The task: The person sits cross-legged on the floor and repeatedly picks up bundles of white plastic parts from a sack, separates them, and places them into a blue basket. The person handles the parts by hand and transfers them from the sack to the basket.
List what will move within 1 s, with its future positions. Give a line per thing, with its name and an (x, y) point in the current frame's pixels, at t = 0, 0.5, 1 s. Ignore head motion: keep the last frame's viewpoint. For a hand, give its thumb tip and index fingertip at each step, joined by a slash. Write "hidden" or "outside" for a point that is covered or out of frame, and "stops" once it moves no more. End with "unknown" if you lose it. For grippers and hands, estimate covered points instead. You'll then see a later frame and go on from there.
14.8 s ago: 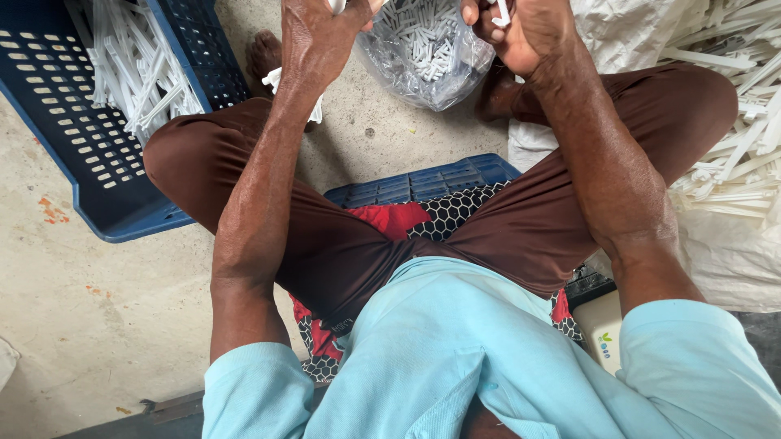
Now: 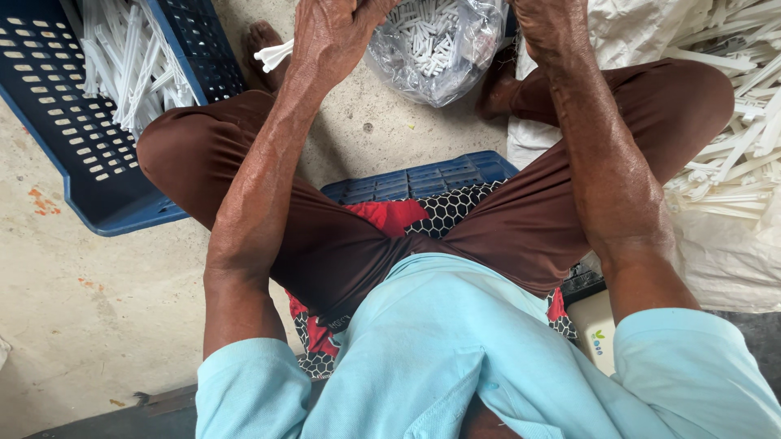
left hand: (393, 1)/(382, 7) (404, 4)/(378, 25) (402, 3)/(384, 13)

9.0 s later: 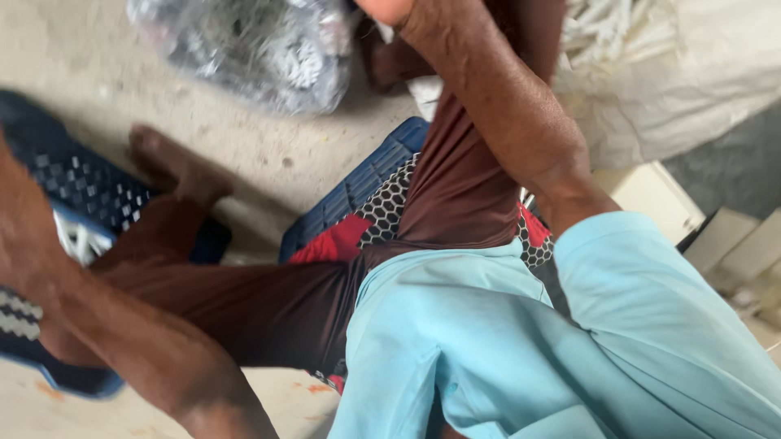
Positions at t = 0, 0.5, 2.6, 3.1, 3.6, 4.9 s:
handful of small white plastic pins: (464, 28) (605, 29) hidden hidden hidden hidden

